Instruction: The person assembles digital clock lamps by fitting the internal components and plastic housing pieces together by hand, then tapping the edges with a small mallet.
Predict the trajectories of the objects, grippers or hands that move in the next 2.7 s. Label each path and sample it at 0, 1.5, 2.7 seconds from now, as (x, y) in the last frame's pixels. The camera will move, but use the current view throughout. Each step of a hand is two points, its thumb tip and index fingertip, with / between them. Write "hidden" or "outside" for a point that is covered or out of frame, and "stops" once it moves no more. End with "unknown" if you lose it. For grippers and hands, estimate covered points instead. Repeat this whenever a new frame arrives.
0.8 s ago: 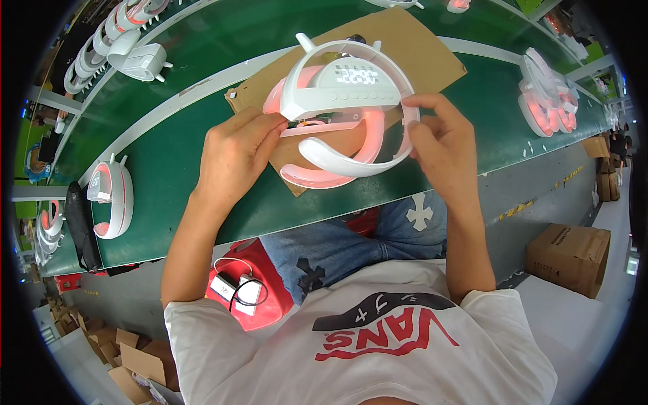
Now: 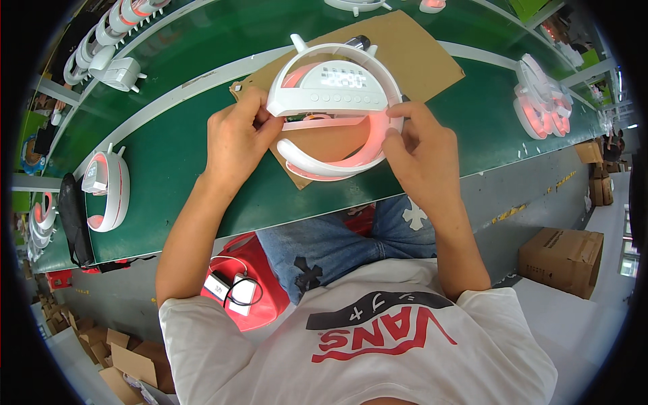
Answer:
white lamp housing with clock display: (334, 109) (332, 120) (332, 126)
pink-lit lamp housing half: (332, 124) (335, 128) (336, 137)
white and pink clock lamp: (356, 4) (356, 4) outside
left hand: (278, 116)/(275, 101) (302, 133)/(291, 65) (306, 142)/(309, 93)
right hand: (394, 133)/(398, 115) (380, 85)/(376, 76) outside

